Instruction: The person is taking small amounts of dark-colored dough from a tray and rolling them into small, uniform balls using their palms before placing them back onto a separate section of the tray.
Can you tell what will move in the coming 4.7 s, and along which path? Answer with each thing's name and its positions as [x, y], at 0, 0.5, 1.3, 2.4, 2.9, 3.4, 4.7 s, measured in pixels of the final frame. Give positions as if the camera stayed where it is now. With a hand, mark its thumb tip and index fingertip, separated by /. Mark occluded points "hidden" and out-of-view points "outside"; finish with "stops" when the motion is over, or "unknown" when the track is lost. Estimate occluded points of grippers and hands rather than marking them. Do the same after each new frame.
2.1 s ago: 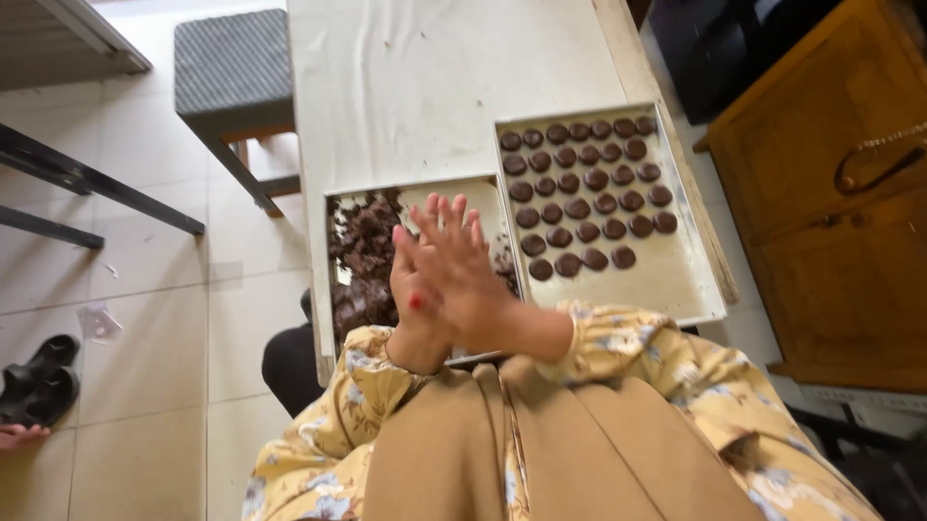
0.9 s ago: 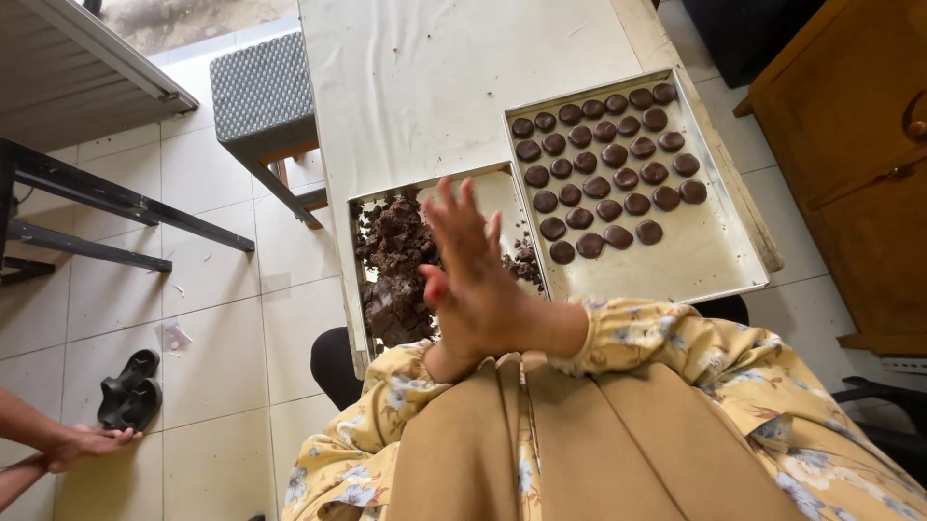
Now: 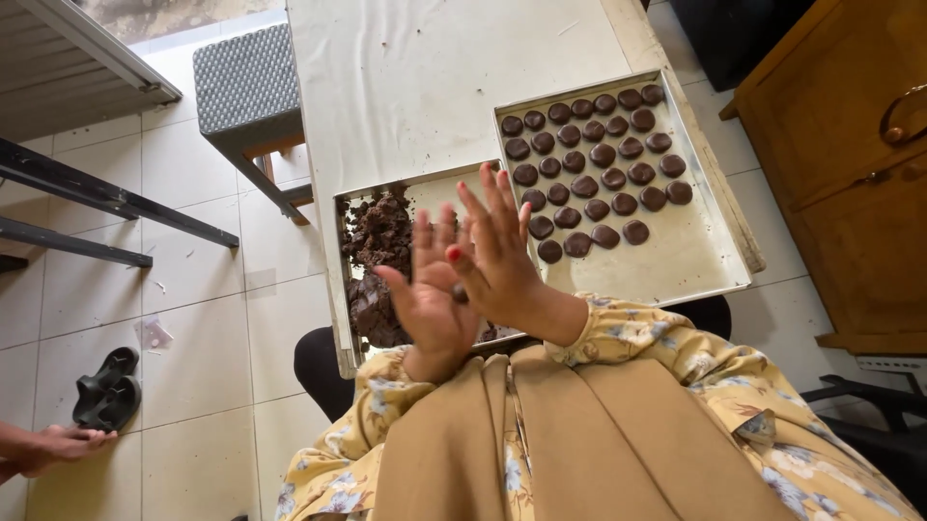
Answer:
small dark chocolate dough disc: [461, 292] hidden hidden [457, 288] [450, 284] stops
left hand: [373, 270]/[421, 205] [337, 261]/[381, 192] [376, 245]/[424, 195] [382, 238]/[447, 186] [362, 246]/[417, 188] [353, 259]/[411, 186] [375, 243]/[435, 189]
right hand: [450, 253]/[457, 187] [422, 369]/[396, 285] [430, 356]/[399, 293] [468, 313]/[448, 245] [476, 333]/[450, 268] [473, 343]/[448, 281] [463, 317]/[439, 278]

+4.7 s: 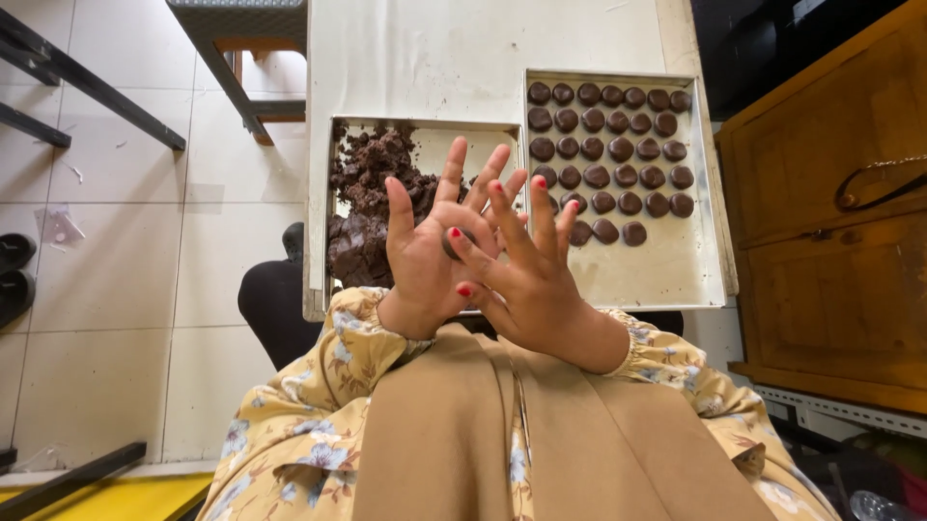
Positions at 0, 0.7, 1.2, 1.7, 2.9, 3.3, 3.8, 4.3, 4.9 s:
left hand: [390, 180]/[464, 137] [403, 176]/[469, 143] [399, 179]/[468, 148] [386, 180]/[467, 141] [374, 189]/[450, 141] [391, 194]/[472, 157] [389, 190]/[464, 156] [388, 193]/[458, 154] [385, 193]/[455, 152]
right hand: [466, 282]/[449, 235] [461, 262]/[452, 230] [451, 279]/[450, 226] [453, 291]/[442, 240] [468, 286]/[454, 228] [473, 267]/[462, 243] [455, 292]/[445, 235] [471, 307]/[462, 244] [466, 297]/[450, 247]

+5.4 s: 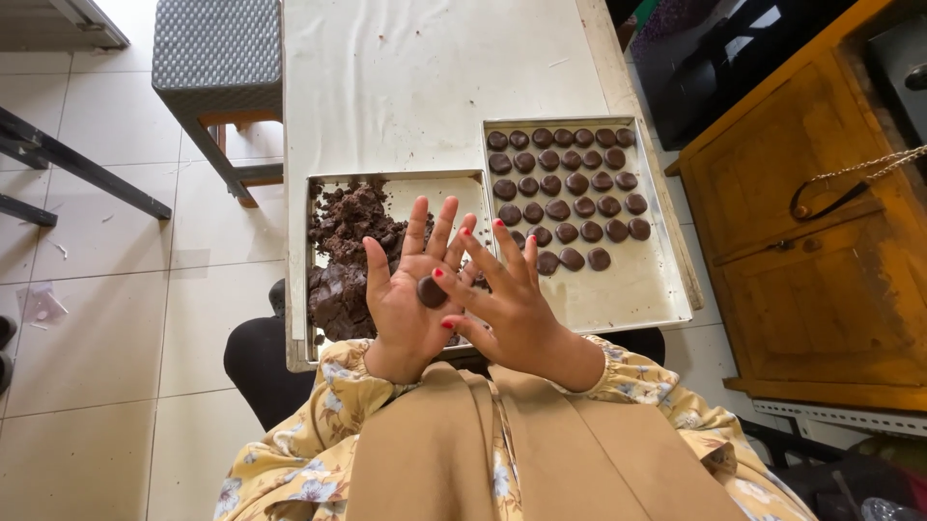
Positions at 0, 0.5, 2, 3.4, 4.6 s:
small dark chocolate dough disc: [430, 291] [444, 296] [425, 289] [418, 309] [446, 279]
left hand: [359, 241]/[423, 199] [390, 235]/[458, 205] [369, 234]/[428, 202] [348, 256]/[458, 254] [367, 230]/[447, 188]
right hand: [444, 320]/[434, 278] [446, 285]/[437, 266] [468, 313]/[449, 282] [497, 323]/[491, 279] [452, 340]/[429, 285]

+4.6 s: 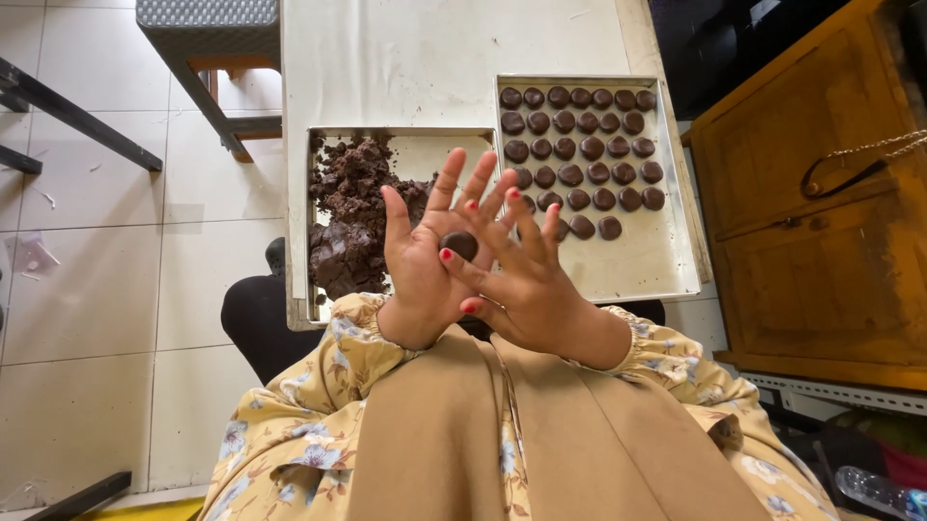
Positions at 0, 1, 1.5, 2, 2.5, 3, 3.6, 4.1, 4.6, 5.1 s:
small dark chocolate dough disc: [458, 247] [599, 228] [642, 222] stops
left hand: [376, 193]/[460, 151] [344, 250]/[412, 206] [283, 285]/[339, 241] [231, 319]/[284, 269] [208, 339]/[259, 292] [222, 337]/[268, 296] [221, 333]/[262, 303] [211, 339]/[252, 311] [215, 335]/[256, 306] [247, 326]/[282, 300]
right hand: [461, 310]/[439, 254] [629, 229]/[634, 214] [629, 231]/[643, 209] [479, 248]/[481, 224] [452, 223]/[449, 214] [416, 240]/[432, 224] [464, 282]/[425, 242] [474, 263]/[440, 256] [409, 182]/[423, 193] [433, 233]/[441, 225]

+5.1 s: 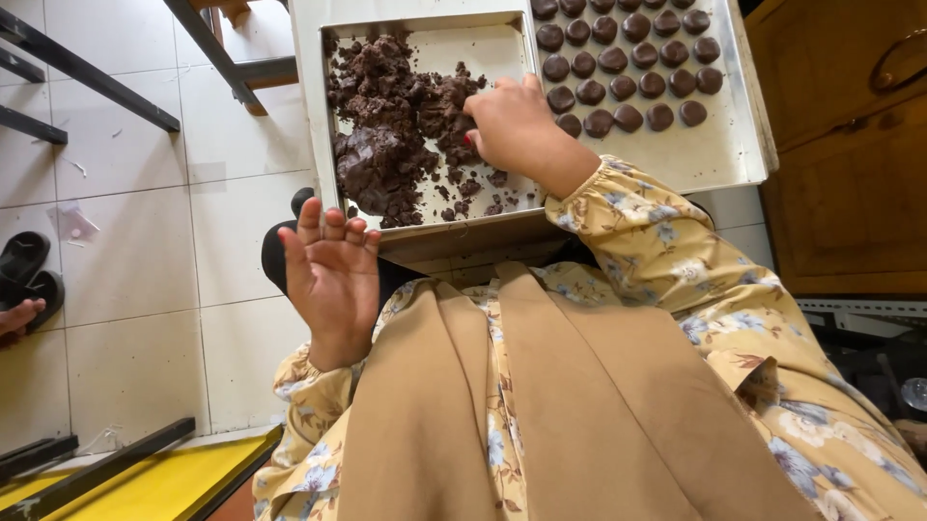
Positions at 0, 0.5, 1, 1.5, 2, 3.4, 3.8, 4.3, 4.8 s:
small dark chocolate dough lump: hidden [469, 104] [466, 137] [493, 128] [500, 131] [514, 125] [528, 113] [535, 100] [534, 105]
left hand: [282, 233]/[314, 207] [293, 228]/[321, 200] [461, 162]/[455, 137] [469, 138]/[475, 124] [480, 126]/[464, 99] [456, 136]/[441, 114] [439, 145]/[427, 130] [432, 146]/[425, 134] [424, 145]/[420, 139]
right hand: [464, 139]/[471, 130] [485, 117]/[464, 90] [468, 156]/[457, 139] [502, 116]/[483, 114] [498, 110]/[480, 111] [505, 92]/[496, 103] [518, 51]/[536, 104] [536, 47]/[525, 96] [507, 89]/[485, 105]

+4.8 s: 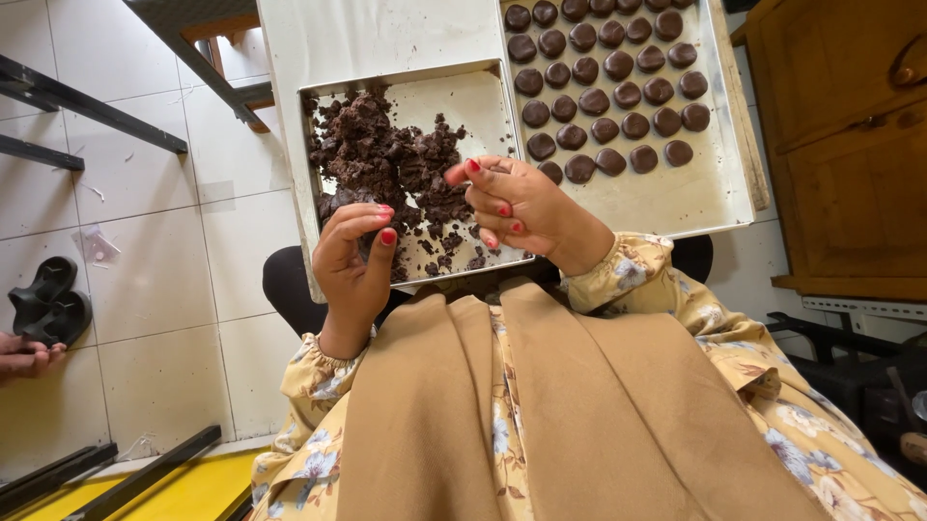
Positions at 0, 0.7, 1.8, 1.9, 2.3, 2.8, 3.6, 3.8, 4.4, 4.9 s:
small dark chocolate dough lump: [503, 170] [502, 174] [412, 209] [413, 205] hidden hidden hidden hidden hidden [474, 250]
left hand: [389, 230]/[387, 220] [392, 225]/[389, 218] [372, 154]/[429, 132] [383, 141]/[421, 121] [368, 246]/[370, 169] [326, 246]/[376, 146] [325, 233]/[364, 146] [333, 248]/[370, 158] [332, 239]/[358, 139] [391, 209]/[467, 142]
right hand: [473, 160]/[452, 177] [503, 127]/[479, 167] [420, 241]/[399, 163] [423, 240]/[399, 173] [425, 143]/[419, 59] [405, 163]/[415, 54] [413, 246]/[427, 137] [411, 231]/[415, 104] [453, 198]/[454, 105] [480, 301]/[450, 255]

